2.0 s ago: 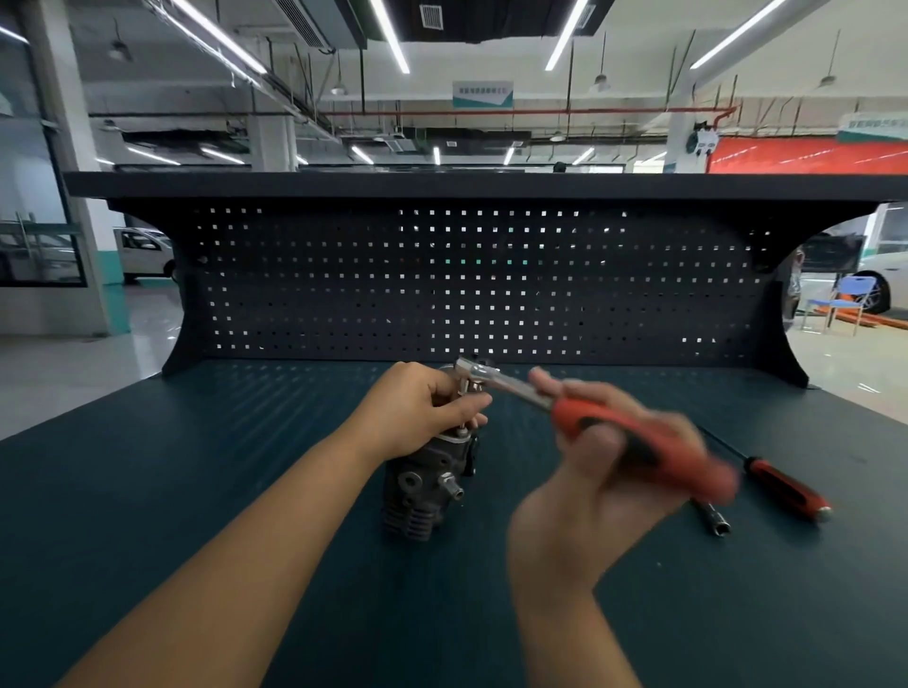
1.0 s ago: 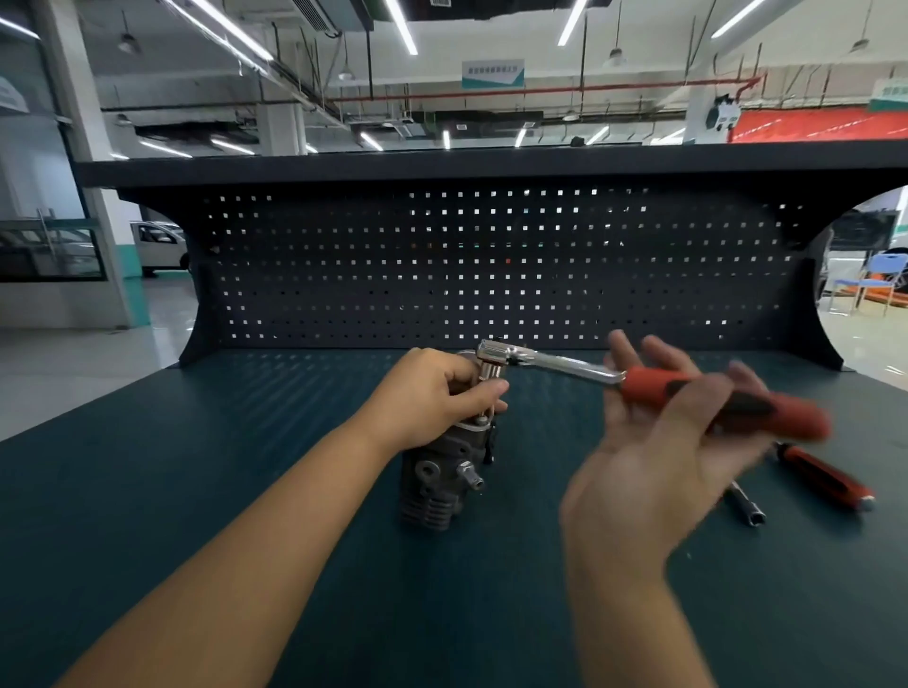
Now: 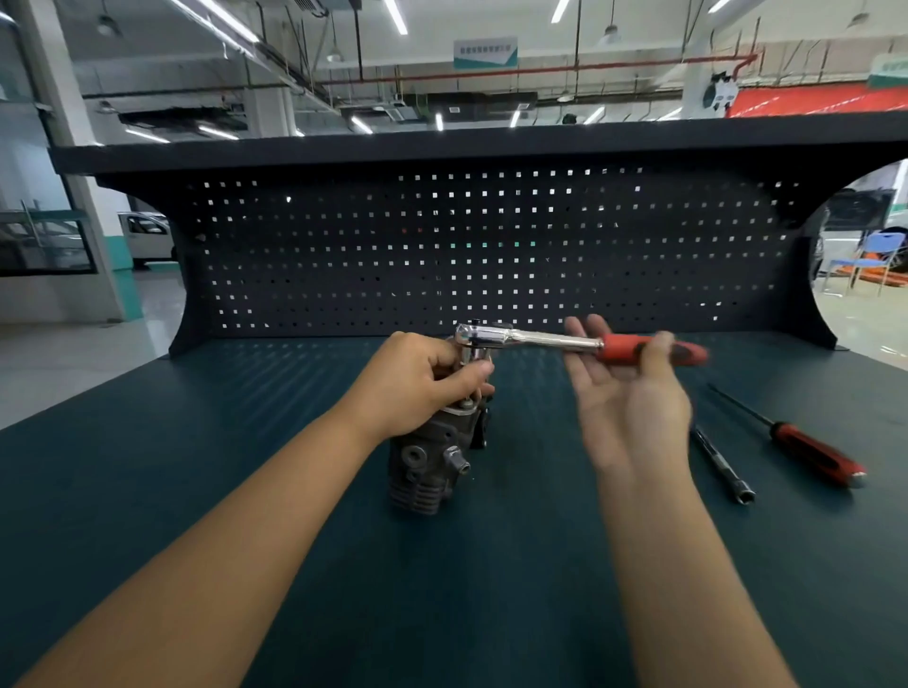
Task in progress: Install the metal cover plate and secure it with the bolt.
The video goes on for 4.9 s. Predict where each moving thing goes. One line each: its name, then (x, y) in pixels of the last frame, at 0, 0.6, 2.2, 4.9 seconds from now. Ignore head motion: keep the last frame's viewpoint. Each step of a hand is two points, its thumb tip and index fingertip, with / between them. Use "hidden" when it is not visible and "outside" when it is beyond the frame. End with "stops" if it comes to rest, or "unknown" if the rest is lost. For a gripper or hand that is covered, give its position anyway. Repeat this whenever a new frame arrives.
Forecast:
ratchet wrench with red and black handle: (589, 345) (566, 435) (590, 452) (618, 347)
right hand: (647, 333)/(613, 327) (528, 417)/(588, 390) (561, 426)/(602, 421) (640, 337)/(605, 332)

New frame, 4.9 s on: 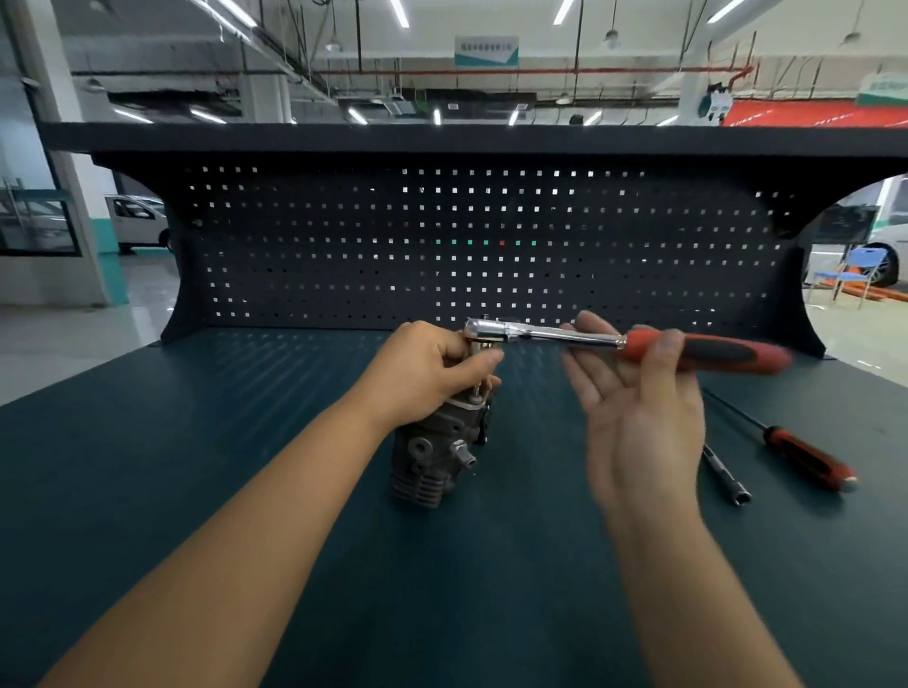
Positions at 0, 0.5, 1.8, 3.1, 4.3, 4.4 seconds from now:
ratchet wrench with red and black handle: (631, 345) (644, 400) (620, 412) (625, 428) (650, 426) (657, 425)
metal air compressor with cover plate: (441, 433) (441, 433) (441, 433) (451, 420) (452, 410) (456, 410)
left hand: (497, 352)/(484, 383) (502, 352)/(494, 374) (504, 364)/(497, 374) (477, 330)/(469, 382) (441, 413)/(406, 333) (433, 416)/(409, 336)
right hand: (654, 336)/(619, 330) (630, 378)/(630, 375) (569, 393)/(609, 376) (570, 424)/(579, 433) (602, 407)/(613, 425) (609, 404)/(619, 421)

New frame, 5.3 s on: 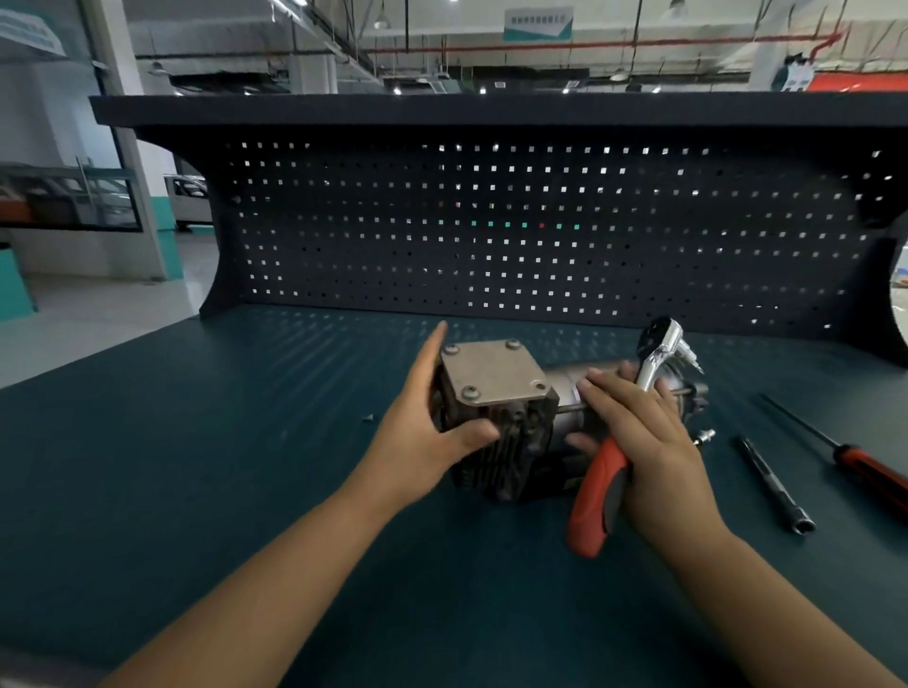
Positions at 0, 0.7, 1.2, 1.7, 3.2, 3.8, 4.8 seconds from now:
ratchet wrench with red and black handle: (621, 437) (629, 439) (624, 440) (622, 441) (655, 278) (616, 298) (707, 334)
metal air compressor with cover plate: (550, 423) (558, 423) (568, 429) (573, 430) (600, 431) stops
small metal bolt: (367, 417) (389, 412) hidden hidden (542, 377) (542, 378) hidden
left hand: (497, 420)/(454, 323) (381, 408)/(383, 412) (552, 342)/(562, 333) (550, 376)/(565, 368) (552, 382)/(549, 357) (555, 381)/(545, 357) (542, 347)/(540, 343)
right hand: (573, 432)/(586, 384) (577, 430)/(586, 383) (578, 428)/(586, 385) (578, 428)/(588, 385) (712, 242)/(687, 236) (682, 277)/(661, 285) (792, 329)/(721, 309)

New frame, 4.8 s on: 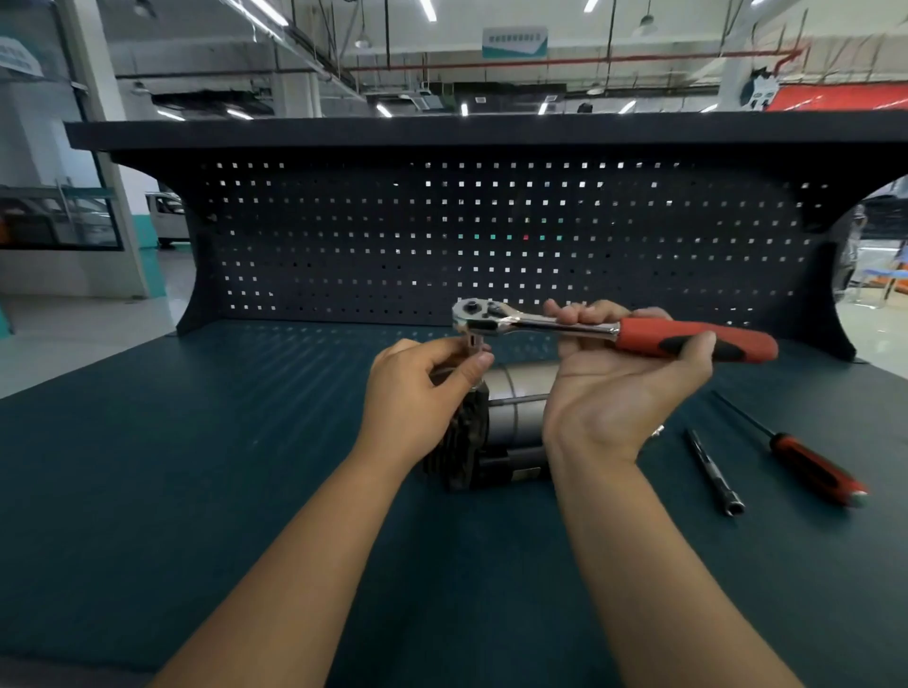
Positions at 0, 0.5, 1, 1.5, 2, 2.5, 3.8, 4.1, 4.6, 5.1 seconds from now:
ratchet wrench with red and black handle: (619, 333) (612, 345) (604, 360) (601, 315) (606, 385) (472, 430) (607, 367) (558, 309) (624, 345) (560, 393)
left hand: (482, 350)/(483, 347) (481, 350)/(487, 345) (478, 344)/(486, 353) (475, 340)/(485, 351) (486, 345)/(488, 353) (489, 344)/(490, 359) (493, 334)/(496, 335) (491, 335)/(498, 341) (487, 340)/(501, 342) (492, 329)/(501, 333)

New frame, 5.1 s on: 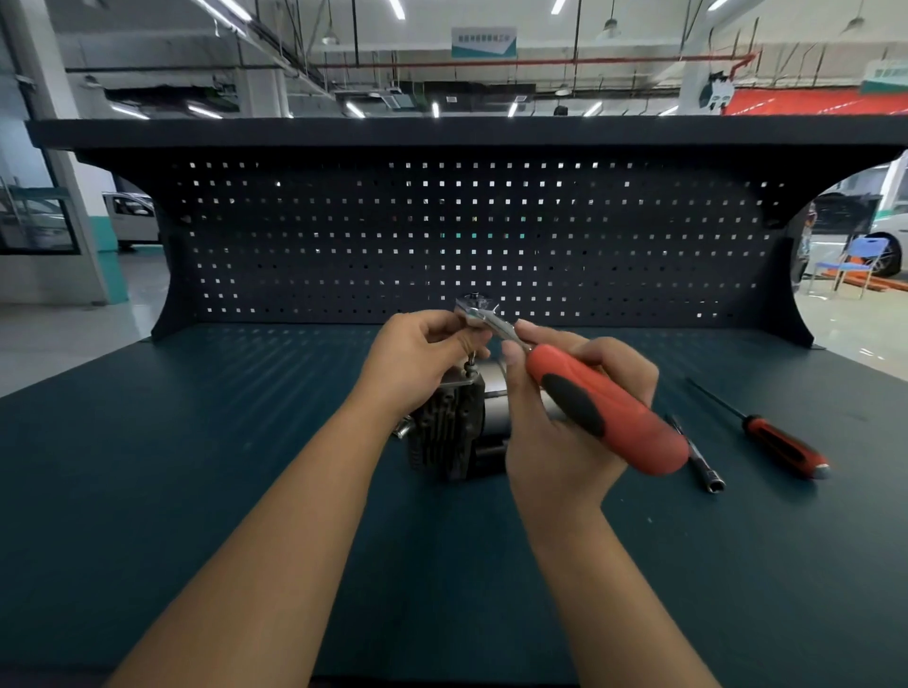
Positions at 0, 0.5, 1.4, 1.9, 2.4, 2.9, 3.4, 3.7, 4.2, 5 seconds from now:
ratchet wrench with red and black handle: (565, 377) (547, 309) (592, 353) (590, 314) (493, 394) (557, 304) (529, 403) (461, 418) (548, 304) (510, 398)
left hand: (489, 323)/(497, 327) (482, 318)/(496, 342) (489, 328)/(494, 338) (483, 322)/(491, 341) (470, 339)/(483, 360) (485, 321)/(496, 338) (482, 336)/(493, 332) (461, 351)/(474, 339) (484, 323)/(490, 334) (478, 345)/(491, 341)
right hand: (507, 346)/(583, 336) (553, 301)/(540, 294) (525, 328)/(567, 321) (572, 297)/(563, 293) (472, 362)/(455, 326) (558, 281)/(544, 283) (477, 334)/(488, 330) (441, 366)/(430, 353) (552, 287)/(539, 279) (463, 353)/(456, 342)

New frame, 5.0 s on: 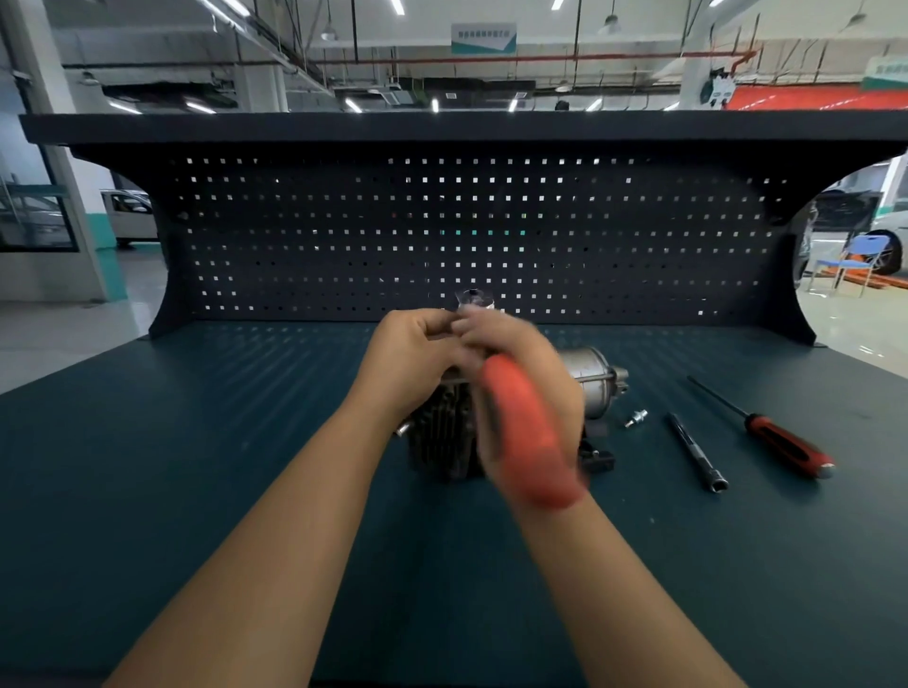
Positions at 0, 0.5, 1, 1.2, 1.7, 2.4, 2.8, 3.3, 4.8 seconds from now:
ratchet wrench with red and black handle: (511, 397) (608, 322) (566, 405) (585, 381) (608, 356) (620, 358) (624, 362) (595, 314) (604, 318)
left hand: (478, 343)/(492, 339) (482, 321)/(494, 326) (485, 331)/(493, 327) (476, 332)/(489, 325) (476, 378)/(485, 336) (478, 375)/(483, 342) (483, 330)/(496, 317) (484, 327)/(491, 320) (479, 327)/(492, 312)
right hand: (463, 351)/(456, 340) (562, 295)/(567, 301) (497, 349)/(519, 342) (511, 339)/(526, 330) (530, 324)/(542, 319) (555, 325)/(569, 313) (559, 329)/(576, 318) (580, 293)/(585, 285) (571, 308)/(572, 286)

